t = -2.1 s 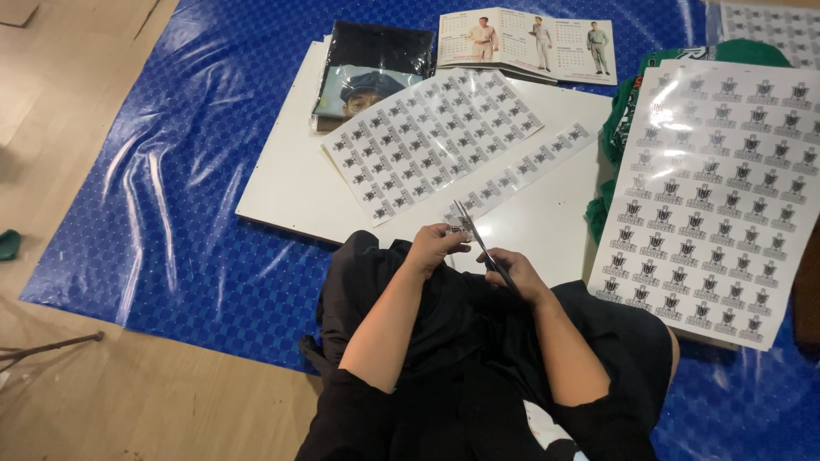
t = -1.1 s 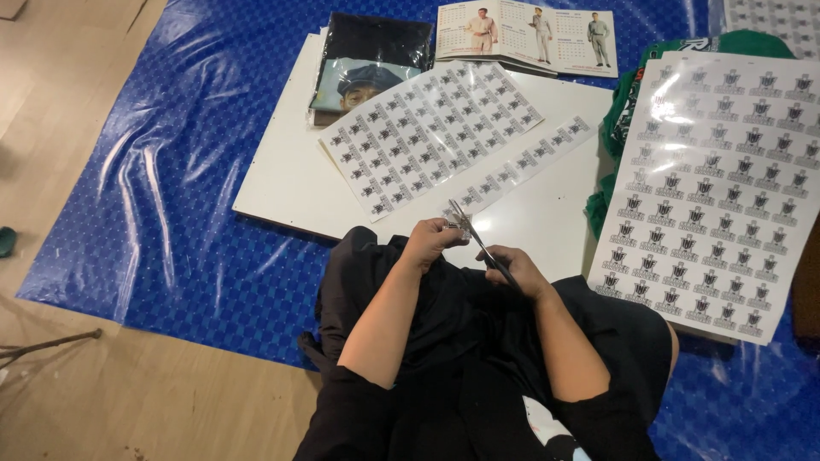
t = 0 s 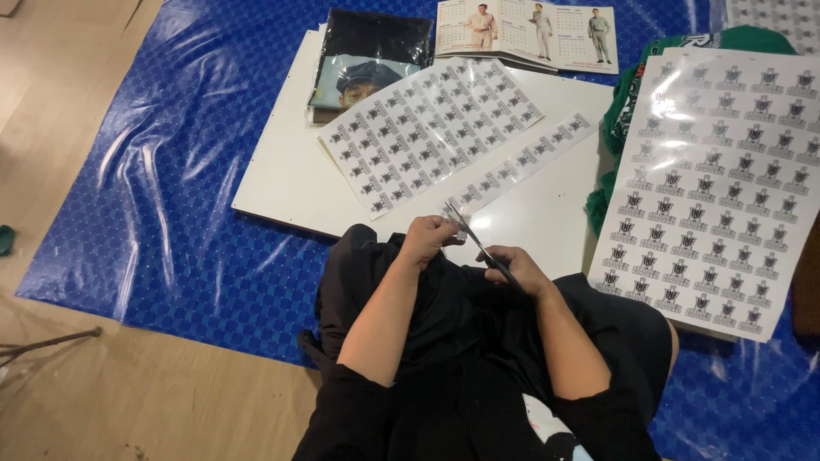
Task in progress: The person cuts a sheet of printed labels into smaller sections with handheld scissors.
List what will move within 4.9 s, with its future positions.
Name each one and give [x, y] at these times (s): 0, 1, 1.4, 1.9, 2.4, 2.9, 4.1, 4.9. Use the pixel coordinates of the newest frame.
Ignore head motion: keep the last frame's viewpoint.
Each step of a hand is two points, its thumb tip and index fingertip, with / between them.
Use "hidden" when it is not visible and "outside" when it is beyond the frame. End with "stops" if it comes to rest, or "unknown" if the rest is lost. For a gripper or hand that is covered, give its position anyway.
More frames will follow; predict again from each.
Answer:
small printed label piece: [456, 225] [458, 228] [458, 228] [460, 228] [463, 230] [471, 231] [471, 232] [464, 231]
left hand: [459, 230]/[456, 232] [459, 231]/[457, 234] [462, 230]/[459, 236] [464, 234]/[460, 239] [460, 223]/[461, 227] [465, 235]/[464, 238] [471, 240]/[466, 243] [460, 223]/[458, 224]

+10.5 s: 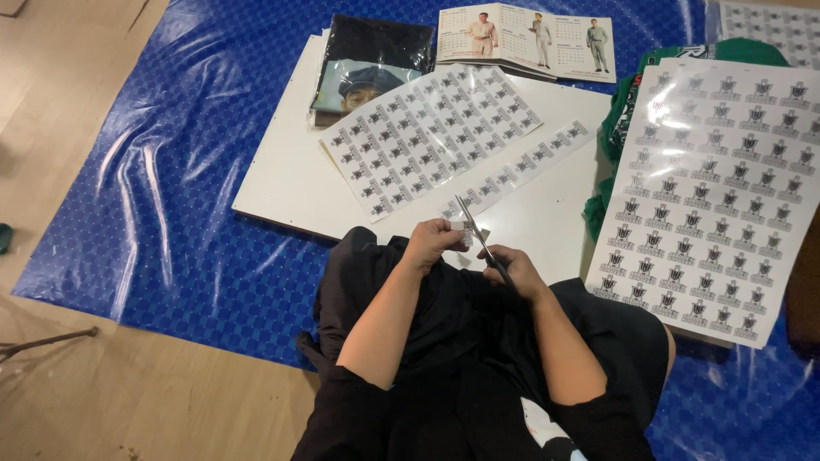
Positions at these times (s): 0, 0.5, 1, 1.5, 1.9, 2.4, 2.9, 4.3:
left hand: [463, 236]/[459, 234] [468, 238]/[461, 237] [464, 237]/[460, 234] [459, 227]/[456, 223] [457, 227]/[454, 220] [459, 229]/[456, 223] [461, 230]/[457, 225] [457, 222]/[452, 214]

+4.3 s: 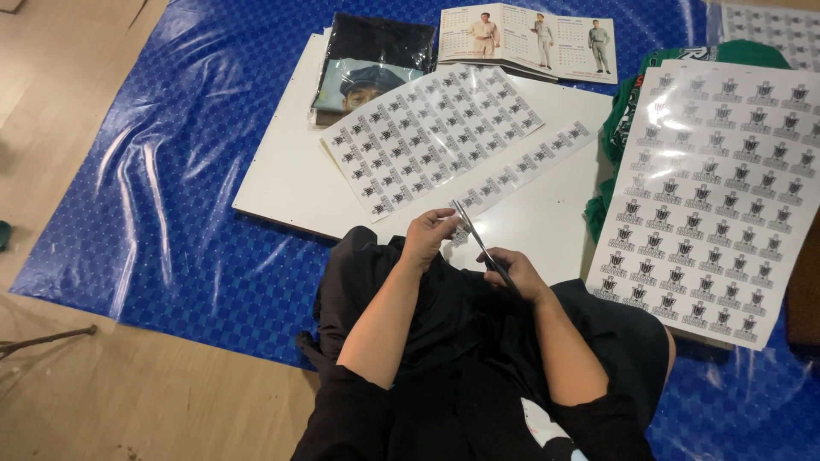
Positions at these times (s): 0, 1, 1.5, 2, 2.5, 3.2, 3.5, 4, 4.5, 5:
left hand: [458, 221]/[454, 213] [458, 223]/[462, 235] [466, 225]/[466, 235] [469, 226]/[467, 239] [469, 229]/[469, 238] [469, 229]/[467, 240] [470, 230]/[467, 241] [472, 232]/[469, 243] [469, 234]/[465, 244] [471, 236]/[472, 237]

